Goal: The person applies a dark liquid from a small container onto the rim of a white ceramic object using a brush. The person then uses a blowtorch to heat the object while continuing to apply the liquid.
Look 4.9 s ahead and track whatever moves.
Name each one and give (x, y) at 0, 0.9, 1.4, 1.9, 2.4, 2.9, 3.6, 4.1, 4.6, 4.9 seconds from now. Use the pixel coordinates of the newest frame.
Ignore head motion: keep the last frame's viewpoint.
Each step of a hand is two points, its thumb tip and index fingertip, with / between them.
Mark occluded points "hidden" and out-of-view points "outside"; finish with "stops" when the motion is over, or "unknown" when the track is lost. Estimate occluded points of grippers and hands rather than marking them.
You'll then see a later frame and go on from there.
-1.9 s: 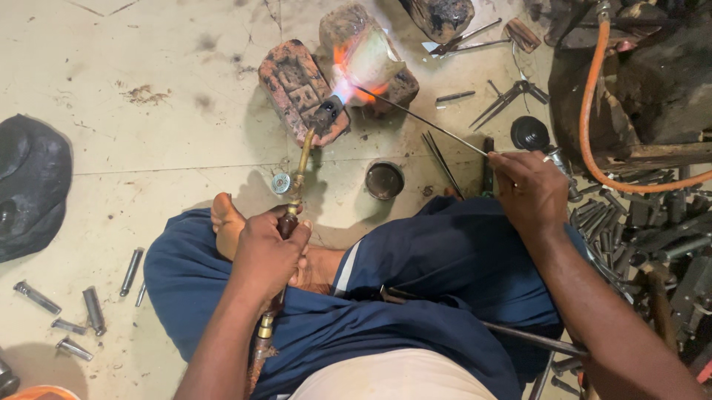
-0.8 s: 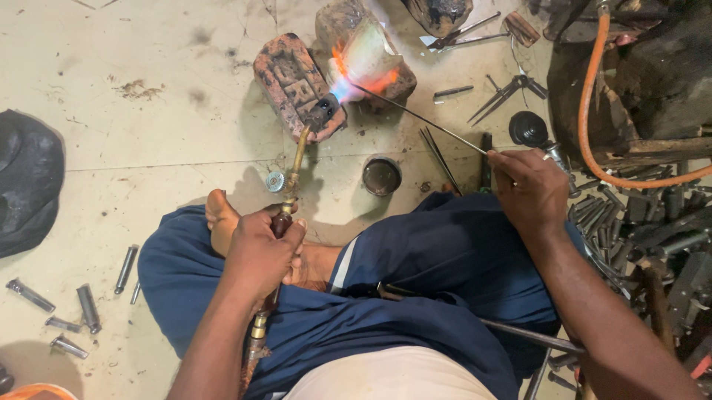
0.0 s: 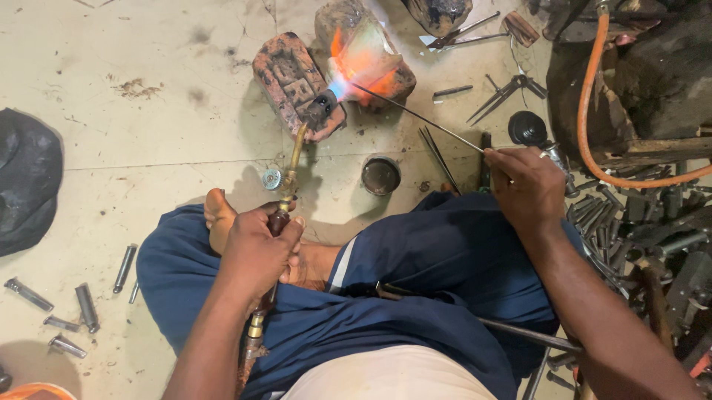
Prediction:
long thin metal rod: (419, 117) (418, 113) (419, 113) (421, 116) (422, 107) (438, 100) (422, 99) (423, 99) (424, 99) (425, 94)
left hand: (302, 222)/(300, 224) (303, 221)/(303, 224) (302, 221)/(300, 212) (302, 223)/(303, 215) (298, 220)/(298, 223) (293, 215)/(288, 232) (298, 210)/(291, 229) stops
right hand: (491, 157)/(488, 153) (494, 157)/(490, 152) (494, 157)/(491, 151) (492, 156)/(491, 154) (500, 156)/(498, 150) (530, 153)/(529, 144) (512, 132)/(499, 124) (514, 132)/(501, 126) (508, 127)/(502, 128) (517, 130)/(512, 128)

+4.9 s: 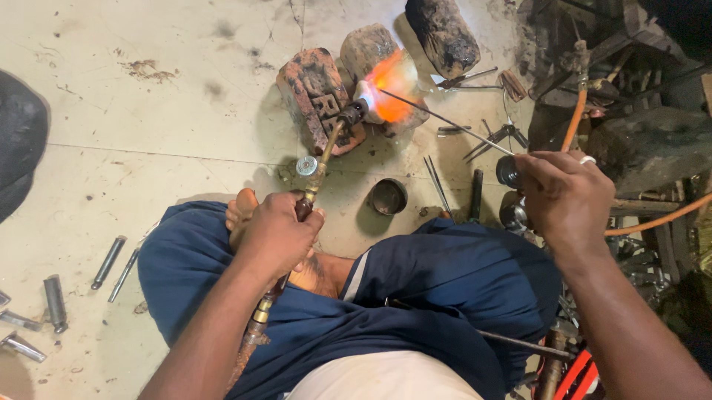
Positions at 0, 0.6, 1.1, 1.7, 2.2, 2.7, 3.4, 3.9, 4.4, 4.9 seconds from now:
brass gas blowtorch: (308, 196) (300, 194) (309, 206) (313, 206) (310, 205) (309, 203) (309, 204) (303, 204) (309, 207) (310, 212)
long thin metal rod: (447, 121) (454, 141) (443, 142) (440, 144) (440, 140) (437, 134) (436, 134) (436, 135) (437, 132) (440, 145)
left hand: (322, 211)/(312, 233) (313, 213)/(303, 228) (325, 221)/(310, 233) (328, 221)/(317, 236) (325, 220)/(314, 233) (324, 220)/(315, 237) (324, 220)/(314, 237) (317, 222)/(309, 237) (324, 225)/(312, 239) (325, 227)/(307, 238)
right hand: (524, 166)/(521, 164) (517, 196)/(519, 189) (504, 190)/(504, 183) (502, 188)/(499, 184) (501, 186)/(501, 182) (496, 180)/(497, 176) (497, 180)/(497, 176) (497, 185)/(499, 179) (499, 184)/(501, 177) (497, 194)/(497, 188)

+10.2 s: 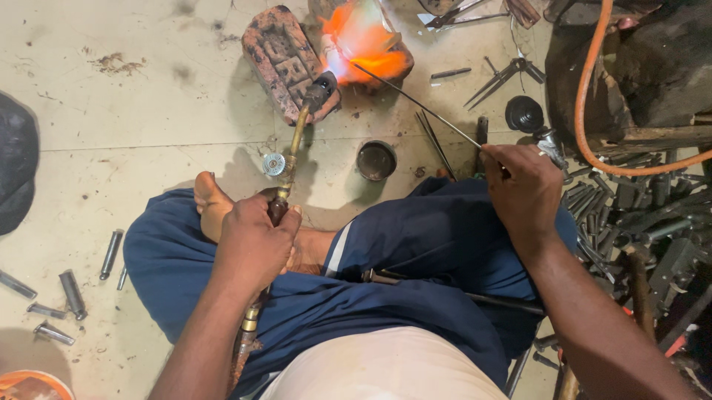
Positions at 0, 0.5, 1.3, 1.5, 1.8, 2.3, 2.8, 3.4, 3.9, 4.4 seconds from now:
brass gas blowtorch: (281, 193) (280, 195) (283, 195) (277, 195) (279, 194) (277, 193) (259, 189) (284, 185) stops
long thin metal rod: (417, 102) (418, 102) (418, 102) (416, 101) (417, 102) (417, 99) (427, 82) stops
left hand: (297, 207)/(285, 224) (295, 209)/(282, 225) (297, 210)/(284, 230) (293, 209)/(282, 223) (294, 211)/(283, 227) (292, 209)/(281, 229) (275, 208)/(271, 229) (299, 203)/(286, 216) (302, 201)/(288, 213) (304, 200)/(291, 211)
right hand: (488, 153)/(487, 145) (490, 153)/(488, 146) (489, 152)/(489, 145) (488, 153)/(487, 146) (489, 152)/(487, 144) (488, 150)/(488, 143) (516, 135)/(515, 128) stops

